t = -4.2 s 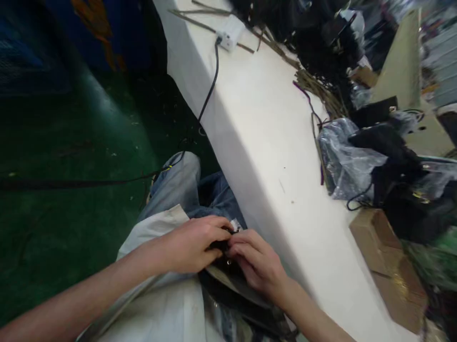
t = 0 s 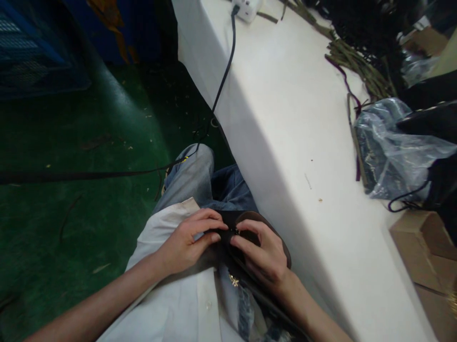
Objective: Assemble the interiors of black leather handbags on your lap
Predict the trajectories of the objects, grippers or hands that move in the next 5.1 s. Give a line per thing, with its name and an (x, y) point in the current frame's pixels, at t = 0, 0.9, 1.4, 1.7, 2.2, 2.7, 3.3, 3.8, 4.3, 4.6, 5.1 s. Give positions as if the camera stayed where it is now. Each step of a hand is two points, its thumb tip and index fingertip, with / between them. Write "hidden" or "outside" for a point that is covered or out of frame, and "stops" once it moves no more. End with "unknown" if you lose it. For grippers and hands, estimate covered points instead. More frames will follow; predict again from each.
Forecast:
black leather handbag: (253, 276) (239, 261) (238, 266) (243, 267) (253, 270) (261, 278) (259, 275) (252, 283) (257, 282) (262, 272) (265, 276)
left hand: (220, 234)/(230, 231) (218, 241)/(232, 239) (217, 243)/(231, 243) (229, 247)/(234, 236) (234, 233)/(230, 230) (244, 236)/(235, 234) (226, 226)/(227, 240) (221, 239)/(224, 235) (220, 227)/(220, 238) (226, 221)/(222, 230) (237, 226)/(238, 236)
right hand: (242, 242)/(229, 240) (243, 245)/(232, 246) (242, 243)/(235, 250) (245, 236)/(238, 243) (243, 229)/(233, 234) (242, 233)/(233, 230) (242, 232)/(231, 232) (239, 226)/(230, 228) (236, 242)/(235, 246) (244, 244)/(238, 249) (247, 248)/(237, 241)

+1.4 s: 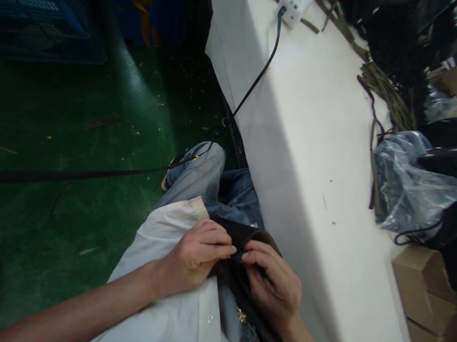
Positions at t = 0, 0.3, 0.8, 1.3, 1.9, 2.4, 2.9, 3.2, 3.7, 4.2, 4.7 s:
black leather handbag: (246, 280) (252, 282) (261, 286) (268, 295) (265, 292) (256, 299) (262, 298) (267, 288) (271, 294) (269, 279) (264, 270)
left hand: (226, 252)/(243, 255) (239, 258)/(244, 247) (243, 243)/(238, 238) (253, 248)/(243, 244) (235, 234)/(235, 249) (228, 247)/(230, 242) (229, 234)/(226, 246) (236, 229)/(230, 238) (247, 236)/(245, 247) stops
right hand: (250, 255)/(244, 261) (254, 249)/(247, 254) (252, 240)/(241, 244) (250, 244)/(241, 240) (251, 243)/(240, 241) (248, 236)/(239, 237) (243, 252)/(244, 257) (250, 255)/(244, 260) (256, 262)/(245, 252) (253, 245)/(243, 240) unknown

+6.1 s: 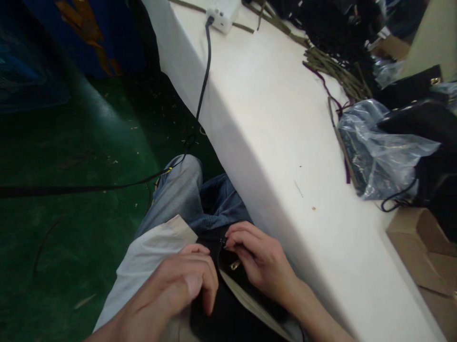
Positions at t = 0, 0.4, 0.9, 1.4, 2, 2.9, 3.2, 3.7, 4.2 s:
black leather handbag: (241, 299) (243, 310) (245, 314) (243, 307) (250, 304) (245, 309) (244, 313) (243, 316) (239, 313)
left hand: (211, 267)/(216, 322) (218, 260)/(204, 242) (217, 236)/(222, 238) (217, 234)/(222, 237) (229, 236)/(234, 240) (228, 242)/(237, 251) (228, 249)/(237, 258) (226, 259)/(238, 271) (232, 267)/(240, 278)
right hand: (238, 242)/(229, 251) (228, 233)/(225, 243) (229, 236)/(226, 244) (229, 234)/(226, 242) (247, 249)/(234, 254) (245, 247)/(234, 251) (246, 251)/(235, 253) (249, 262)/(236, 262) (250, 272)/(236, 271)

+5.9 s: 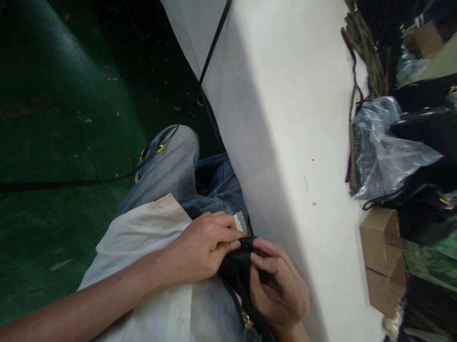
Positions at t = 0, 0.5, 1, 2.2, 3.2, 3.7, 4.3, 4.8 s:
black leather handbag: (246, 285) (245, 288) (241, 289) (244, 315) (257, 324) (254, 312) (247, 311) (251, 309)
left hand: (240, 242)/(249, 250) (237, 248)/(242, 261) (235, 247)/(253, 231) (216, 281)/(245, 258) (219, 275)/(225, 260) (213, 275)/(224, 262) (217, 263)/(226, 270) (222, 269)/(226, 275)
right hand: (255, 258)/(252, 265) (252, 261)/(253, 265) (245, 254)/(243, 245) (225, 266)/(222, 275) (242, 285)/(239, 297) (240, 259)/(235, 269) (233, 267)/(232, 263) (236, 270)/(239, 275)

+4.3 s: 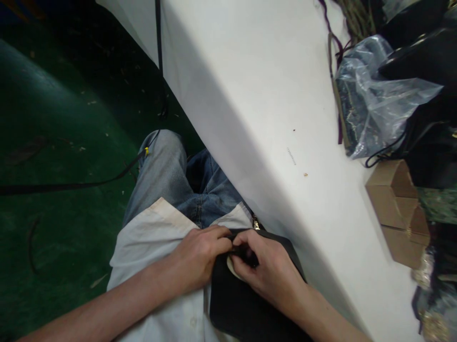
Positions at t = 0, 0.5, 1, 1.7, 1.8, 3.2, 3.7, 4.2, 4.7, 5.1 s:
black leather handbag: (256, 290) (259, 287) (258, 289) (261, 294) (260, 294) (258, 295) (259, 298) (259, 298) (251, 297) (252, 299)
left hand: (222, 252)/(231, 257) (228, 257)/(233, 261) (225, 255)/(229, 261) (204, 252)/(235, 242) (203, 254)/(231, 249) (218, 255)/(223, 256) (208, 267)/(229, 252) (226, 251)/(233, 254) (207, 260)/(209, 259) (219, 265)/(216, 258)
right hand: (238, 252)/(235, 250) (239, 255)/(243, 259) (239, 254)/(240, 260) (238, 263)/(239, 269) (238, 265)/(238, 269) (232, 264)/(234, 271) (233, 261)/(237, 269) (229, 263)/(234, 272) (223, 267)/(228, 275) (222, 265)/(224, 262)

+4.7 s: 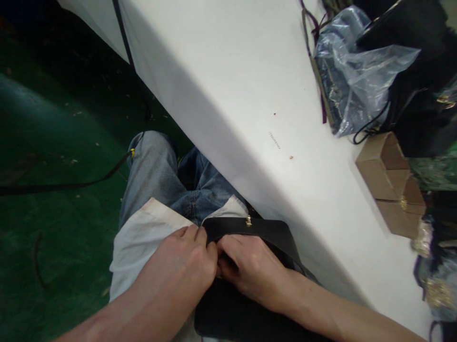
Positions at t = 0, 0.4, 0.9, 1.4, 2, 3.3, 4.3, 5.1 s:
black leather handbag: (248, 283) (249, 285) (249, 287) (250, 285) (255, 285) (246, 307) (242, 290) (233, 293)
left hand: (204, 254)/(206, 252) (215, 256)/(212, 250) (211, 266)/(213, 263) (212, 268)/(209, 268) (193, 267)/(194, 240) (207, 271)/(207, 270) (193, 256)/(201, 236) (187, 267)/(194, 240)
right hand: (220, 258)/(224, 265) (219, 256)/(219, 253) (221, 261)/(224, 260) (220, 260)/(226, 271) (226, 244)/(223, 250) (213, 249)/(213, 252) (208, 254)/(204, 253) (205, 255)/(193, 250)

